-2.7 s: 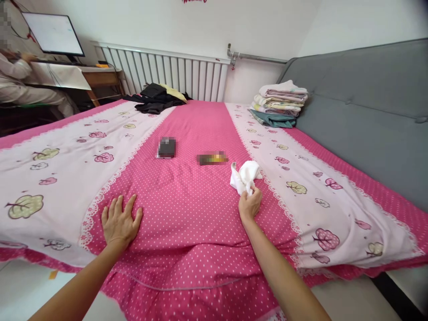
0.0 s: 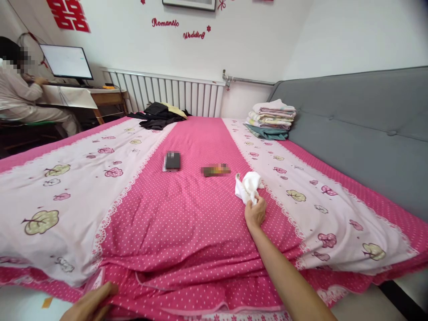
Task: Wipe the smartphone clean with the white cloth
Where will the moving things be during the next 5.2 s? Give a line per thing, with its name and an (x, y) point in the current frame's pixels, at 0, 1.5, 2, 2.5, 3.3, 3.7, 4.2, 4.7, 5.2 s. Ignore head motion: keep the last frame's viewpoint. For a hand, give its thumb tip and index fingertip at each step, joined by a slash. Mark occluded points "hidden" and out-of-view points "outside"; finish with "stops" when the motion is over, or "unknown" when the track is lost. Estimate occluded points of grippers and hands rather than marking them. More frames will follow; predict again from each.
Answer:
white cloth: (249, 187) (248, 186) (249, 185) (252, 173) (257, 179) (254, 178) (252, 179) (256, 183) (253, 180)
right hand: (251, 201)/(255, 196) (252, 200)/(255, 195) (251, 201)/(254, 195) (269, 157)/(274, 154) (229, 169)/(224, 165) (225, 172)/(219, 169) (220, 180)/(216, 177) (228, 168)/(228, 168) (220, 173)/(219, 169)

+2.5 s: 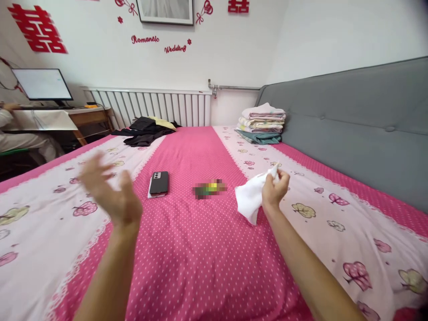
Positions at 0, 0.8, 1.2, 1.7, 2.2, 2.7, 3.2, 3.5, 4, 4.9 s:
white cloth: (253, 195) (259, 198) (255, 198) (253, 199) (258, 202) (254, 200) (246, 197) (248, 197) (251, 198) (253, 200)
iridescent green smartphone: (209, 189) (213, 192) (213, 195) stops
left hand: (145, 173)/(136, 158) (215, 203)/(204, 196) (209, 213)/(206, 206) (205, 206)/(206, 206) (204, 206)/(206, 204) (204, 206)/(205, 206) (204, 205)/(202, 207) (203, 206)/(205, 202) stops
right hand: (271, 175)/(276, 170) (225, 187)/(220, 182) (221, 192)/(215, 189) (217, 204)/(212, 200) (225, 186)/(224, 185) (216, 194)/(215, 188) (211, 202)/(207, 206) (212, 196)/(207, 196) (217, 193)/(212, 195) (224, 191)/(218, 191)

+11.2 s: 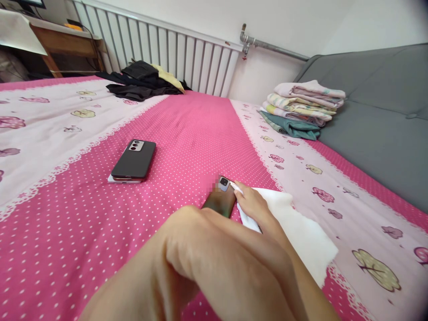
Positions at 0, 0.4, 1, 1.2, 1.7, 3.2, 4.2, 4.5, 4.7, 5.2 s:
iridescent green smartphone: (219, 202) (219, 202) (223, 207) (226, 218) (220, 241) stops

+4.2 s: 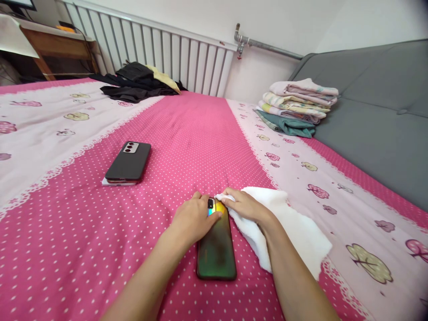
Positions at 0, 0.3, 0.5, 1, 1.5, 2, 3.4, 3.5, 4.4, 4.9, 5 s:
white cloth: (290, 228) (290, 228) (290, 228) (290, 228) (290, 228) (289, 226) (305, 299) (304, 302) outside outside outside
iridescent green smartphone: (216, 241) (216, 241) (216, 241) (216, 241) (216, 240) (215, 244) outside outside outside outside outside
left hand: (219, 212)/(210, 205) (218, 212)/(210, 205) (218, 212)/(209, 205) (218, 212)/(209, 205) (218, 212)/(209, 204) (219, 207)/(208, 205) outside/(185, 315) outside outside outside outside
right hand: (222, 198)/(226, 203) (222, 198)/(226, 203) (222, 198)/(227, 202) (222, 198)/(227, 203) (222, 198)/(226, 202) (221, 199)/(222, 203) outside/(210, 291) outside/(212, 293) outside outside outside

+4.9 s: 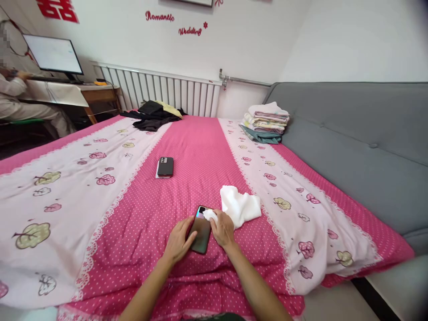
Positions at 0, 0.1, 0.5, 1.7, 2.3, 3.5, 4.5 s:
iridescent green smartphone: (201, 230) (201, 232) (201, 231) (202, 221) stops
left hand: (195, 233)/(195, 218) (200, 232)/(198, 214) (202, 236)/(199, 215) (206, 243)/(195, 213) stops
right hand: (213, 220)/(212, 212) (212, 223)/(210, 217) (209, 234)/(204, 233) (209, 221)/(204, 215) (209, 216)/(205, 209) (208, 209)/(205, 201) (207, 215)/(205, 206)

